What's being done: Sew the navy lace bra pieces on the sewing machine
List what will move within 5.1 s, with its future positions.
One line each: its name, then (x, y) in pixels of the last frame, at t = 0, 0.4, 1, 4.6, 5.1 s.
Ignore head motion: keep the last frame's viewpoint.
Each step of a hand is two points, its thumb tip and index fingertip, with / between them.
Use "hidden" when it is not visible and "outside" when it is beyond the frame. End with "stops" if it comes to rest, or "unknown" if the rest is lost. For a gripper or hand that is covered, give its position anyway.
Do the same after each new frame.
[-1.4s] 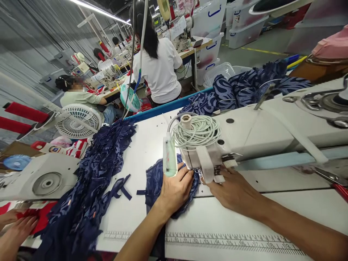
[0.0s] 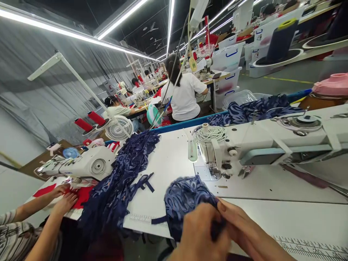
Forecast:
navy lace bra: (190, 202) (220, 222) (220, 200) hidden (219, 195)
left hand: (218, 226)/(218, 228) (202, 203)/(196, 199) (216, 205)/(216, 204) unknown
right hand: (216, 201)/(206, 203) (245, 202)/(243, 210) (236, 199)/(224, 191) unknown

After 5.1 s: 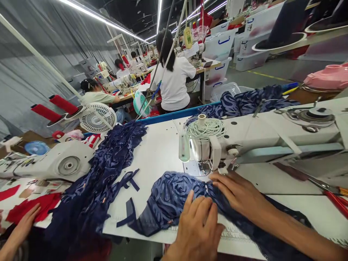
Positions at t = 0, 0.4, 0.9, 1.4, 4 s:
navy lace bra: (209, 193) (210, 192) (210, 192) (213, 198) (181, 207)
left hand: (225, 225)/(220, 204) (217, 203)/(212, 187) (218, 211)/(211, 194) (228, 228)/(214, 198) (209, 226)/(220, 240)
right hand: (215, 183)/(207, 183) (221, 195)/(210, 193) (213, 182)/(207, 182) (206, 177)/(206, 180) (220, 211)/(203, 208)

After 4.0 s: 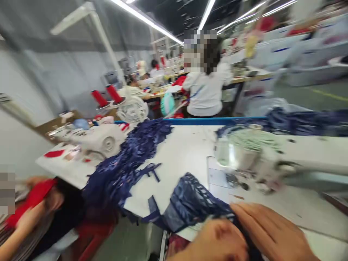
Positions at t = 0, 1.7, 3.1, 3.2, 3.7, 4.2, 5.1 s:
navy lace bra: (209, 207) (214, 203) (218, 205) (218, 204) (218, 206) (217, 209) (218, 210)
pink thread snips: hidden (276, 227) (273, 221) (266, 223) (260, 223) (262, 231) (262, 231)
left hand: (247, 232)/(251, 252) (236, 203)/(233, 208) (240, 203)/(228, 189) (239, 202)/(227, 188) (240, 206)/(239, 206) (244, 213)/(235, 210) (243, 214)/(242, 217)
right hand: (253, 225)/(234, 216) (270, 224)/(261, 218) (261, 219)/(260, 216) (260, 223)/(258, 217) (252, 221)/(251, 221) (251, 225)/(257, 233) (252, 231)/(258, 237)

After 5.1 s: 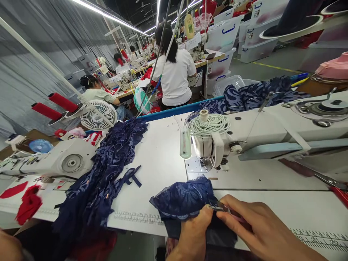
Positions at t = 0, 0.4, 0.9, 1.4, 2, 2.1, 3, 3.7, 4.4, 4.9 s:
navy lace bra: (190, 204) (191, 205) (189, 203) (188, 202) (187, 205) (188, 206) (188, 205) (195, 200) (190, 199) (194, 214)
pink thread snips: (228, 212) (244, 210) (232, 216) (231, 215) (230, 214) (230, 214) (244, 213) (237, 205) (260, 185) (260, 185)
left hand: (210, 202)/(213, 203) (207, 202)/(204, 194) (206, 198)/(202, 188) (206, 197)/(199, 188) (210, 199)/(205, 198) (214, 202)/(209, 201) (211, 199)/(205, 195) (217, 201)/(219, 190) (207, 212)/(206, 224) (195, 200)/(198, 204)
right hand: (220, 215)/(226, 218) (229, 211)/(235, 214) (225, 217)/(231, 222) (224, 216)/(231, 224) (224, 213)/(230, 221) (225, 214)/(230, 220) (225, 210)/(224, 200) (222, 197)/(229, 208) (209, 196)/(202, 197) (214, 205)/(209, 205)

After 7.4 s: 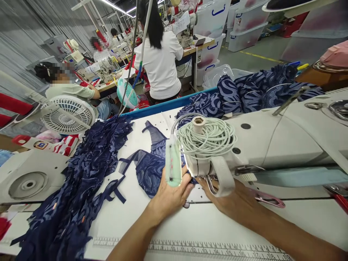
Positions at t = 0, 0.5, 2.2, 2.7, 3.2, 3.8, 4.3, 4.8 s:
navy lace bra: (159, 167) (157, 167) (158, 166) (157, 165) (156, 162) (154, 159) (154, 161) (145, 179)
pink thread snips: (265, 197) (265, 197) (265, 197) (265, 197) (265, 197) (265, 197) (248, 193) (235, 189)
left hand: (190, 184)/(194, 181) (190, 180)/(189, 183) (186, 184)/(194, 186) (184, 182)/(192, 184) (183, 179)/(194, 177) (182, 179)/(192, 176) (182, 178)/(191, 172) (167, 198)/(173, 196)

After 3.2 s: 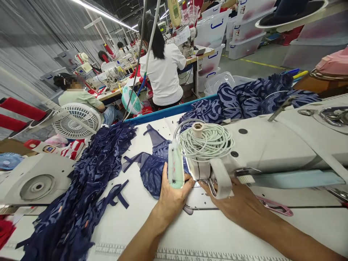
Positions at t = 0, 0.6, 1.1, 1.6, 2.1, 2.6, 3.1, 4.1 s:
navy lace bra: (159, 167) (157, 164) (157, 165) (148, 184) (151, 191) (147, 196) stops
pink thread snips: (273, 206) (273, 206) (255, 201) (240, 197) (196, 202) (197, 211) (190, 222) hidden
left hand: (186, 184)/(196, 182) (185, 184)/(195, 181) (184, 183)/(194, 177) (169, 203)/(176, 202) (167, 211)/(173, 209) (172, 213)/(175, 213) (176, 224)/(181, 220) (172, 211)/(174, 207)

